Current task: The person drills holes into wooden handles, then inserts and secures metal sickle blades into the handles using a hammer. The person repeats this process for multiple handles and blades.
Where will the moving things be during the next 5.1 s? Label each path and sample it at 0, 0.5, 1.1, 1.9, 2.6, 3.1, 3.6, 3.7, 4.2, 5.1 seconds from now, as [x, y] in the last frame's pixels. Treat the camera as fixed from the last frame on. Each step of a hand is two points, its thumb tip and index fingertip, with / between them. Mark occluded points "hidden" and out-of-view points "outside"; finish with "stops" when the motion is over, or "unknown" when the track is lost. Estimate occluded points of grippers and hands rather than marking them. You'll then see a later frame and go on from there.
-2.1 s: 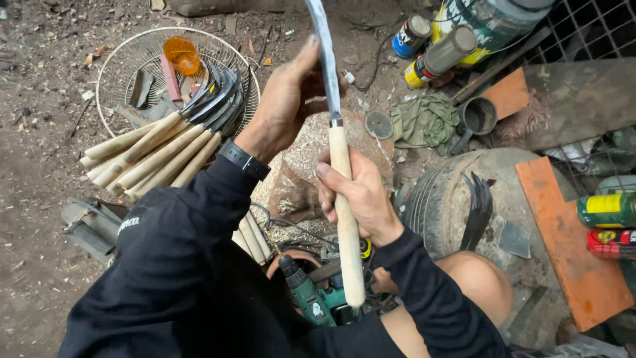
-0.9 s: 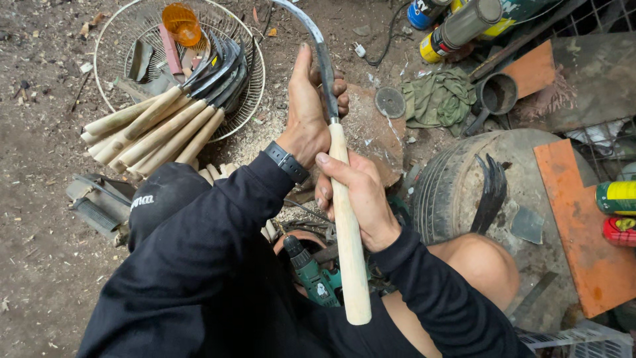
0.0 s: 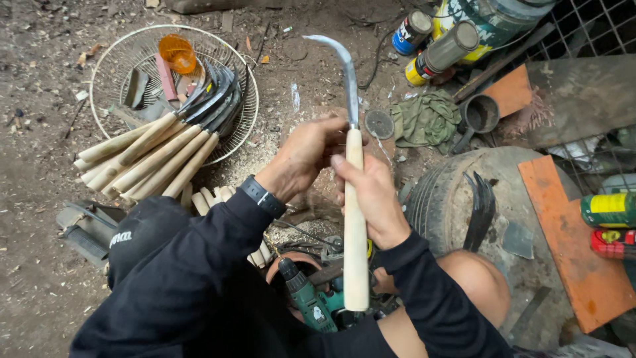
curved sickle with wooden handle: [354, 141] [344, 140] [343, 145] [356, 159] [395, 148] [387, 137] [379, 142] [377, 142] [425, 114] [413, 107]
left hand: [338, 115]/[351, 126] [337, 97]/[350, 119] [340, 101]/[349, 125] [362, 126]/[372, 143] [342, 97]/[358, 116] [331, 77]/[344, 97] [328, 98]/[338, 111] [330, 103]/[339, 115] [341, 107]/[346, 118] [389, 180]/[384, 161]
right hand: [334, 160]/[339, 163] [318, 178]/[328, 172] [319, 183]/[330, 178] [326, 177]/[328, 178] [359, 148]/[362, 142] [369, 123]/[374, 121] [348, 140]/[350, 138] [348, 140]/[350, 137] [382, 112]/[387, 115] [445, 103]/[394, 120]

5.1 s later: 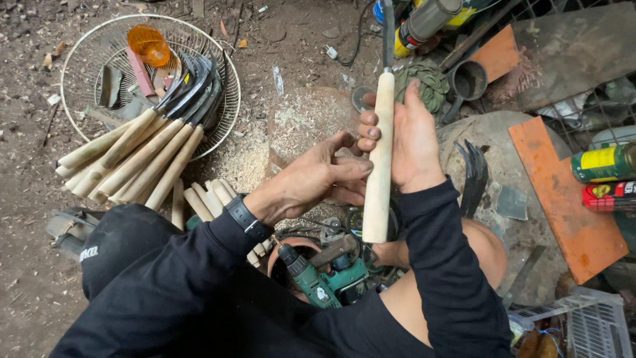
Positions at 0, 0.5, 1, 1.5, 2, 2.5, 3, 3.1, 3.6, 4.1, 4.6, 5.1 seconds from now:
curved sickle with wooden handle: [386, 87] [378, 99] [368, 84] [307, 130] [294, 143] [297, 148] [327, 126] [327, 131] [325, 127] [338, 105] [328, 101] [218, 85]
left hand: [365, 165]/[361, 146] [368, 155]/[367, 141] outside [280, 43]/[298, 53] [287, 54]/[300, 57] [288, 68]/[298, 66] [292, 86]/[285, 82] [328, 116]/[319, 101] [546, 253]/[551, 220] [285, 52]/[276, 26] [318, 95]/[304, 81] [235, 104]/[235, 89]
right hand: [417, 81]/[367, 102] [413, 88]/[365, 108] [383, 101]/[358, 105] [303, 164]/[318, 135] [302, 162]/[298, 166] [305, 162]/[303, 174] [323, 147]/[324, 159] [326, 148]/[326, 159] [321, 157]/[321, 166] [334, 138]/[333, 149] [318, 147]/[322, 131] [299, 202]/[297, 175]

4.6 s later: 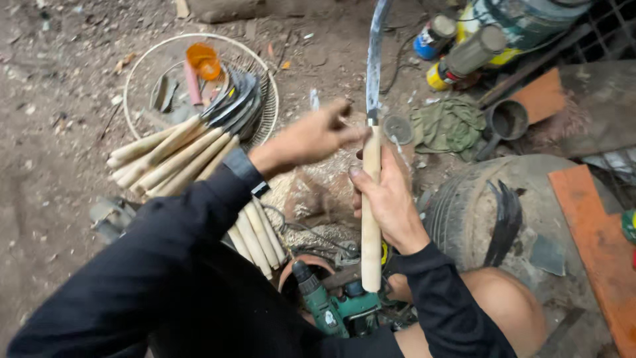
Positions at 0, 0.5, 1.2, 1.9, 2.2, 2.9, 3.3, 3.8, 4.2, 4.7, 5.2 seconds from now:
curved sickle with wooden handle: [373, 135] [267, 97] [179, 139] [185, 118] [188, 120] [198, 126] [207, 130] stops
pale wooden handle: hidden hidden hidden hidden hidden hidden hidden [245, 229] [248, 211] [344, 211] [360, 211]
left hand: [359, 119]/[347, 103] [277, 115]/[279, 101] [204, 135]/[199, 132] [209, 126]/[202, 112] [306, 143]/[304, 126] [296, 219]/[295, 216] [274, 219]/[276, 214] [251, 226]/[262, 223] [256, 217]/[258, 216] [338, 228]/[345, 210] [353, 211]/[369, 211]
right hand: [353, 170]/[358, 154] [326, 221]/[327, 193] [341, 223]/[343, 196] [359, 232]/[364, 208] [392, 246]/[401, 233] [422, 278]/[431, 258] [368, 296]/[375, 284] [378, 294]/[385, 284] [372, 297]/[377, 283] [355, 215]/[362, 192] [396, 176]/[393, 167]

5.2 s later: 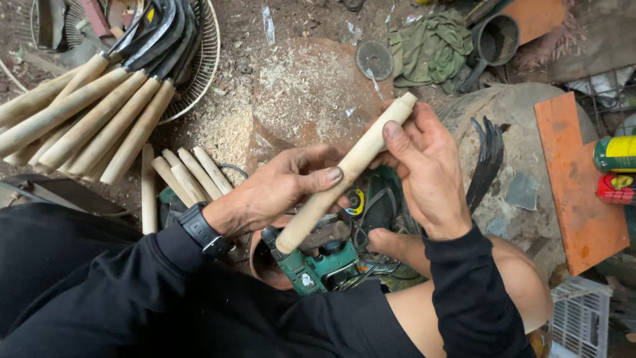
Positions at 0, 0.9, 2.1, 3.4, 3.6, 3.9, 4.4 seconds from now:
pale wooden handle: [348, 171] [373, 155] [355, 155] [285, 112] [296, 110] [310, 113] [307, 120]
green electric drill: [303, 271] [303, 271] [303, 271] [319, 249] [353, 212] [347, 223] [321, 225]
left hand: [340, 171]/[357, 167] [344, 173]/[363, 178] [348, 187]/[348, 167] [302, 129]/[295, 80] [314, 127]/[305, 80] [326, 132]/[318, 107] [324, 136]/[316, 97]
right hand: [393, 125]/[387, 111] [414, 114]/[402, 101] [346, 165]/[353, 137] [329, 223]/[347, 193] [371, 193]/[391, 166] [360, 214]/[365, 195] [342, 190]/[348, 186]

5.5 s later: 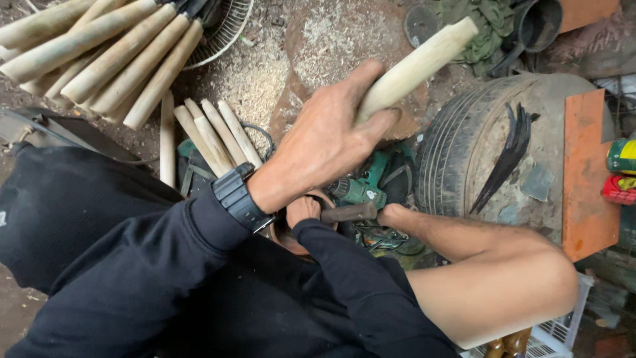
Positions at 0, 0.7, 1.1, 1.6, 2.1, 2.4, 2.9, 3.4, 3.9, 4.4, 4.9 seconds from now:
pale wooden handle: [386, 92] [387, 88] [390, 84] [390, 91] [374, 118] [370, 123] [370, 89] [373, 136] [362, 139] [351, 138] [369, 125]
small metal ferrule ring: hidden hidden hidden hidden hidden hidden hidden [472, 115] [460, 120] [443, 113] [434, 29]
left hand: [390, 115]/[383, 90] [388, 113]/[379, 91] [389, 113]/[379, 89] [392, 119]/[383, 91] [399, 86]/[390, 73] [406, 89]/[394, 76] [400, 96]/[392, 86] [419, 145]/[404, 125] [415, 147]/[396, 127] [406, 137]/[397, 118] [388, 62]/[398, 102]
right hand: [292, 202]/[294, 203] [293, 207]/[294, 209] [291, 206]/[292, 206] [291, 204]/[291, 202] [290, 206]/[291, 207] [290, 207]/[292, 204] [317, 215]/[309, 201] [475, 132]/[484, 98] [460, 133]/[468, 105] [445, 125]/[455, 100] [316, 232]/[311, 216]

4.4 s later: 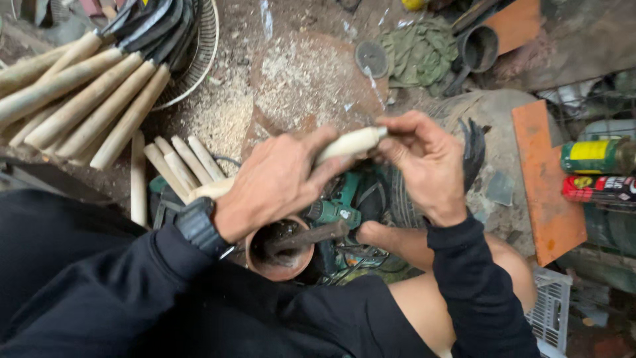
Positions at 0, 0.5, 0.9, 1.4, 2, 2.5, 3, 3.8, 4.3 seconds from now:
pale wooden handle: [303, 161] [314, 149] [298, 131] [308, 92] [321, 100] [330, 107] [330, 107] [325, 125] [329, 105]
small metal ferrule ring: [382, 132] [354, 66] [317, 43] [324, 70] [339, 86] [349, 98] [347, 99] [339, 53] [346, 95]
claw hammer with dark handle: [312, 236] [320, 233] [327, 234] [445, 104] [381, 110] [422, 105] [461, 103] [450, 139] [456, 108]
left hand: [348, 156]/[341, 140] [319, 95]/[337, 127] [326, 101]/[323, 92] [341, 92]/[329, 101] [343, 119]/[351, 113] [351, 112]/[346, 112] [351, 116]/[345, 112] [368, 104]/[355, 105] [354, 120]/[348, 119]
right hand: [385, 142]/[390, 120] [293, 253]/[287, 238] [301, 243]/[303, 237] [417, 155]/[430, 124] [382, 135]/[398, 103] [395, 121]/[424, 85] [396, 123]/[410, 103] [402, 129]/[417, 118] [395, 117]/[420, 95]

